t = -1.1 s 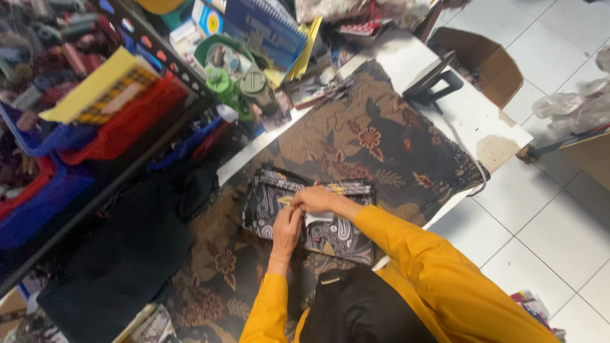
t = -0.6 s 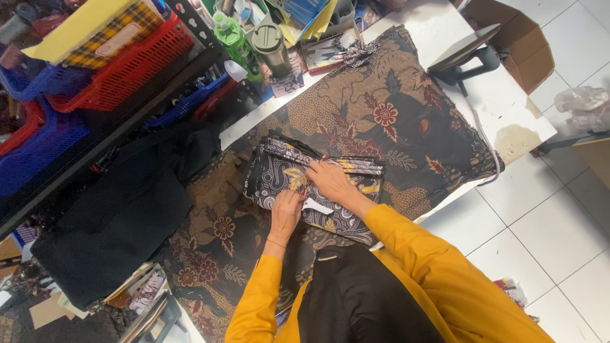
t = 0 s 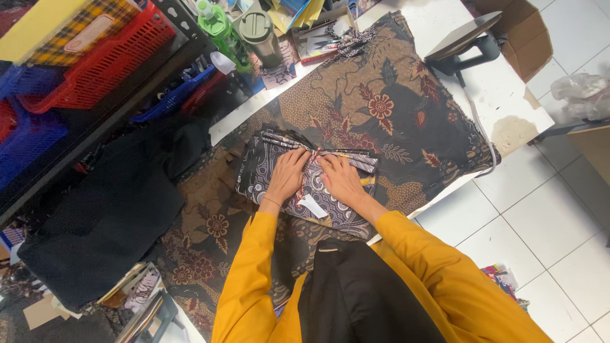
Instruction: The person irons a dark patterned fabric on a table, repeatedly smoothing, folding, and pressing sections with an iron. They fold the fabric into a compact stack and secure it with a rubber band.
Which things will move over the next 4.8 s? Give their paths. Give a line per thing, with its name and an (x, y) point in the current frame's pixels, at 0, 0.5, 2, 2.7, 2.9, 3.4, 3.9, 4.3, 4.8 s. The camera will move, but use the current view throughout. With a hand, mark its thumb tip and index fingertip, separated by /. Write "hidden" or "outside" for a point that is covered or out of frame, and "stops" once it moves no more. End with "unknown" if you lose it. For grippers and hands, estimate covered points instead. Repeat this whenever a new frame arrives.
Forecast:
folded dark paisley fabric bundle: (310, 183) (309, 182) (322, 165) stops
plain dark grey cloth: (114, 212) (114, 212) (72, 240) (77, 250) (84, 251) (58, 260) outside (165, 339) (202, 339)
left hand: (301, 169)/(308, 152) (282, 203)/(270, 203) (137, 229)/(150, 236) (153, 222)/(150, 231) (156, 225)/(155, 226) (127, 265)/(123, 268) (123, 337)/outside outside/(136, 325) outside/(192, 318)
right hand: (322, 178)/(319, 159) (321, 168)/(328, 140) (160, 210)/(140, 194) (124, 207)/(110, 192) (134, 236)/(133, 222) (95, 214)/(86, 201) (160, 233)/(158, 211) (168, 327)/(176, 273) outside

